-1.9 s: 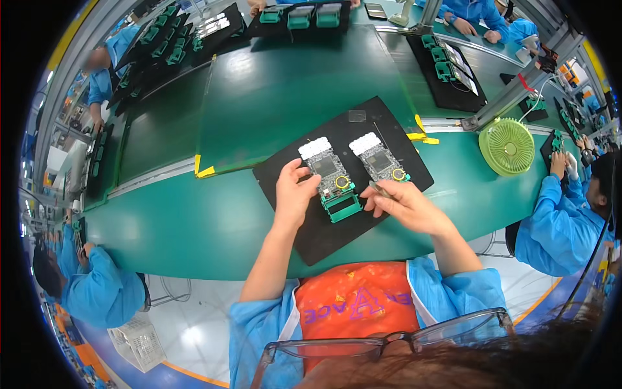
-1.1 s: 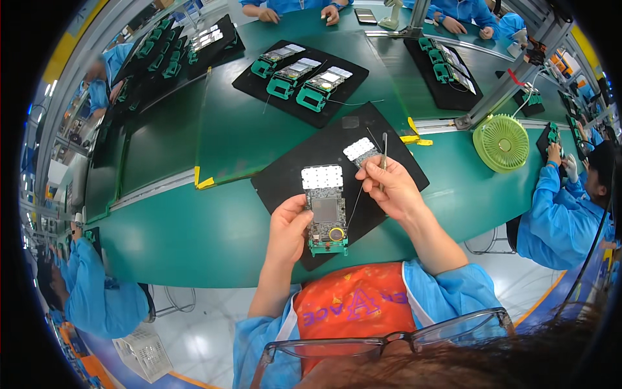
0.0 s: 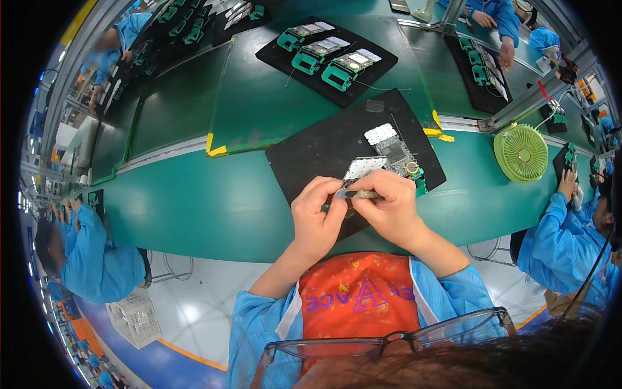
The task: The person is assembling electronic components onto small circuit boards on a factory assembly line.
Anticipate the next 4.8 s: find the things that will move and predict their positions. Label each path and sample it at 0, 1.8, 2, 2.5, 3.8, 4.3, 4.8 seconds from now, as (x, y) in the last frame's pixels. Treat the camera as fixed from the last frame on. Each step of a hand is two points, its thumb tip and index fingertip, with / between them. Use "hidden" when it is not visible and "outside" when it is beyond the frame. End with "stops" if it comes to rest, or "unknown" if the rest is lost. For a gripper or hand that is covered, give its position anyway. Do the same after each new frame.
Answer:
small metal tweezers: (358, 194) (411, 165) (393, 174) (405, 152) (370, 187) (370, 187) (376, 188)
circuit board with green bracket: (358, 185) (274, 180) stops
circuit board with green bracket: (395, 156) (395, 156) (354, 181) (369, 187) (362, 183) stops
left hand: (340, 192)/(342, 186) (346, 191)/(327, 159) (341, 184)/(318, 156) (345, 197)/(345, 177) (352, 194)/(356, 186) (352, 192)/(356, 188) (349, 188)/(349, 191)
right hand: (355, 196)/(356, 189) (421, 171)/(423, 172) (403, 182)/(407, 181) (392, 157)/(391, 159) (363, 190)/(366, 185) (365, 191)/(368, 186) (375, 196)/(384, 183)

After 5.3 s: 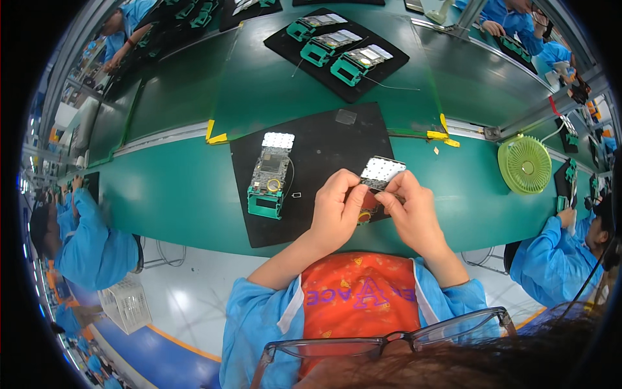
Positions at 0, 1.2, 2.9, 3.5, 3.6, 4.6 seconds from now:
small metal tweezers: (391, 194) (409, 166) (365, 95) (351, 109) (360, 129) (388, 235)
black foam tray: (316, 173) (346, 183) (481, 77) stops
circuit board with green bracket: (271, 173) (294, 178) (484, 51) stops
circuit board with green bracket: (374, 187) (363, 176) (493, 75) stops
black foam tray: (336, 54) (336, 54) (336, 54) (336, 62) (332, 76) (361, 159)
circuit board with green bracket: (315, 25) (315, 25) (315, 25) (310, 36) (303, 50) (314, 168)
circuit board with green bracket: (329, 46) (329, 46) (329, 46) (332, 56) (330, 72) (373, 157)
circuit board with green bracket: (360, 63) (360, 63) (360, 63) (363, 74) (366, 90) (420, 161)
left hand: (363, 187)/(358, 191) (238, 189)/(237, 179) (321, 186)/(323, 174) (313, 175)/(315, 165) (300, 171)/(299, 159) (310, 166)/(305, 143)
right hand: (381, 195)/(392, 193) (400, 176)/(396, 161) (370, 114)/(377, 96) (361, 114)/(366, 108) (370, 133)/(373, 127) (389, 246)/(381, 242)

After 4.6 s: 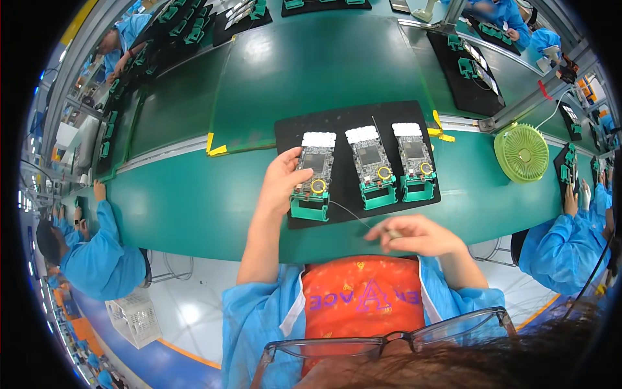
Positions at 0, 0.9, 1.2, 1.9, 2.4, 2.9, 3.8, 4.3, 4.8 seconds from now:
small metal tweezers: (391, 233) (380, 174) (357, 193) (358, 198) (364, 194) (381, 174) (410, 140) (385, 153) (412, 141)
circuit board with green bracket: (314, 173) (324, 196) (338, 192) (341, 189) (341, 188) (342, 187) (319, 159) stops
circuit board with green bracket: (370, 164) (370, 164) (370, 164) (370, 164) (370, 164) (370, 164) (371, 167) (362, 174) (357, 174)
left hand: (309, 171)/(303, 149) (313, 198)/(316, 188) (326, 199)/(330, 190) (330, 196)/(332, 194) (325, 195)/(327, 191) (328, 194)/(322, 201) (370, 166)/(347, 140) (352, 183)/(352, 165) (343, 175)/(348, 167)
right hand: (392, 243)/(384, 240) (354, 186)/(353, 182) (338, 196)/(342, 192) (343, 198)/(344, 193) (352, 198)/(362, 189) (342, 200)/(354, 193) (403, 146)/(405, 140) (377, 157)/(377, 159) (394, 149)/(392, 148)

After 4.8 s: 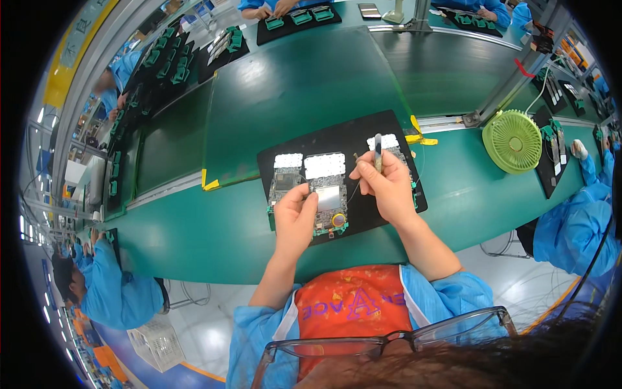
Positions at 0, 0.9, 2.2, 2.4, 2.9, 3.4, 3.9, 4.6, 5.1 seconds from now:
small metal tweezers: (378, 154) (358, 193) (348, 172) (401, 142) (383, 150) (358, 181) (391, 142) (364, 183) (364, 187)
circuit board with green bracket: (328, 194) (344, 193) (339, 184) (333, 173) (279, 190) stops
circuit board with green bracket: (393, 158) (393, 158) (393, 158) (393, 158) (393, 158) (322, 177) (338, 188) (356, 189) (355, 190)
left hand: (316, 196)/(321, 188) (329, 193)/(331, 193) (326, 181)/(326, 178) (324, 183)/(306, 159) (347, 195)/(326, 168) (315, 186)/(309, 167) (325, 188)/(327, 179) (343, 195)/(346, 187) (339, 191)/(342, 194)
right hand: (360, 165)/(359, 164) (343, 194)/(347, 192) (356, 178)/(368, 174) (408, 152)/(414, 150) (389, 160)/(393, 157) (362, 189)/(365, 191) (375, 152)/(375, 151) (354, 188)/(356, 184) (353, 192)/(358, 185)

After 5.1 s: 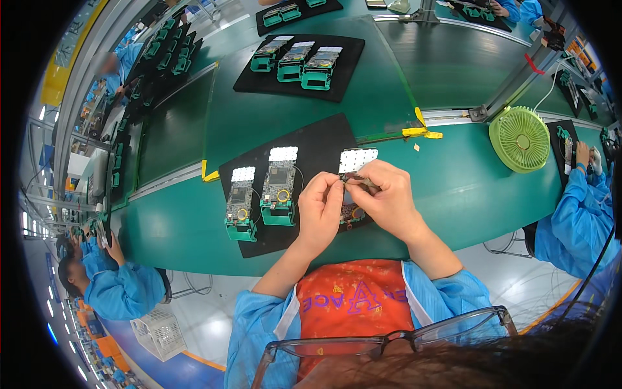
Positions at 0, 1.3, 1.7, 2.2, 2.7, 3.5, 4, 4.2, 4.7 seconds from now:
small metal tweezers: (363, 182) (352, 165) (352, 161) (351, 157) (350, 153) (354, 151) (358, 147) (349, 179) (323, 261)
black foam tray: (296, 185) (296, 185) (296, 185) (296, 185) (296, 185) (296, 185) (296, 185) (296, 185) (275, 200)
circuit board with green bracket: (240, 201) (240, 201) (240, 201) (240, 201) (240, 201) (240, 201) (240, 201) (240, 201) (245, 218)
circuit board with green bracket: (355, 185) (326, 180) (314, 182) (314, 182) (314, 182) (314, 182) (314, 182) (314, 182) (306, 177)
left hand: (339, 185)/(341, 188) (312, 175)/(300, 160) (136, 261)/(266, 121) (128, 287)/(223, 153) (138, 297)/(202, 177) (142, 312)/(174, 209) (198, 212)/(194, 194) (214, 219)/(211, 216) (242, 230)/(248, 218)
right hand: (352, 187)/(357, 179) (359, 173)/(365, 172) (361, 160)/(366, 163) (353, 164)/(357, 166) (354, 159)/(357, 162) (357, 158)/(361, 160) (361, 155)/(366, 158) (351, 169)/(359, 178) (312, 275)/(313, 270)

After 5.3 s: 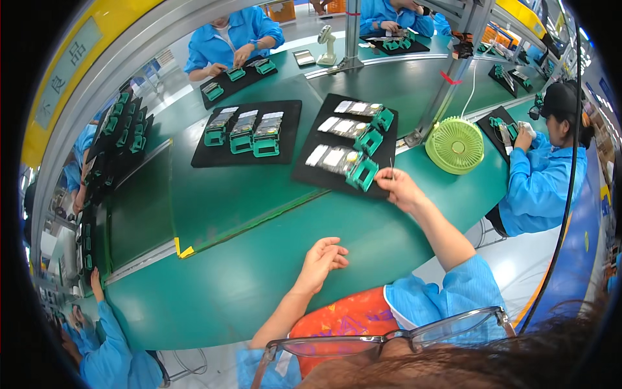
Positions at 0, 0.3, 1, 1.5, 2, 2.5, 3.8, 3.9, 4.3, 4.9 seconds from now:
small metal tweezers: (392, 167) (378, 148) (338, 197) (304, 239) (362, 221) (281, 254) (282, 254) (282, 254) (275, 248) hidden
black foam tray: (346, 146) (351, 134) (331, 125) stops
circuit board with green bracket: (340, 163) (337, 139) (308, 130) stops
circuit board with green bracket: (350, 131) (357, 126) (331, 122) stops
circuit board with green bracket: (364, 112) (375, 119) (363, 114) stops
black foam tray: (248, 133) (248, 133) (229, 145) (250, 197) (275, 228) stops
circuit board with green bracket: (220, 125) (220, 125) (205, 135) (220, 180) (249, 242) (245, 272) (271, 251) stops
circuit board with green bracket: (243, 130) (243, 130) (224, 146) (236, 200) (264, 223) stops
circuit board with green bracket: (268, 133) (268, 133) (248, 147) (281, 202) (315, 212) stops
left hand: (336, 249)/(339, 241) (318, 259)/(320, 252) (312, 251)/(314, 246) (318, 270)/(322, 258) (247, 241)/(226, 229) (236, 268)/(237, 257) (263, 263)/(264, 257) (263, 263)/(265, 257) (259, 258)/(261, 260) (261, 257)/(262, 260)
right hand: (378, 183)/(377, 179) (363, 151)/(363, 147) (256, 187)/(261, 166) (307, 241)/(302, 229) (365, 228)/(358, 225) (283, 273)/(277, 271) (272, 258)/(274, 254) (273, 257)/(274, 254) (274, 257)/(273, 242) (277, 258)/(286, 248)

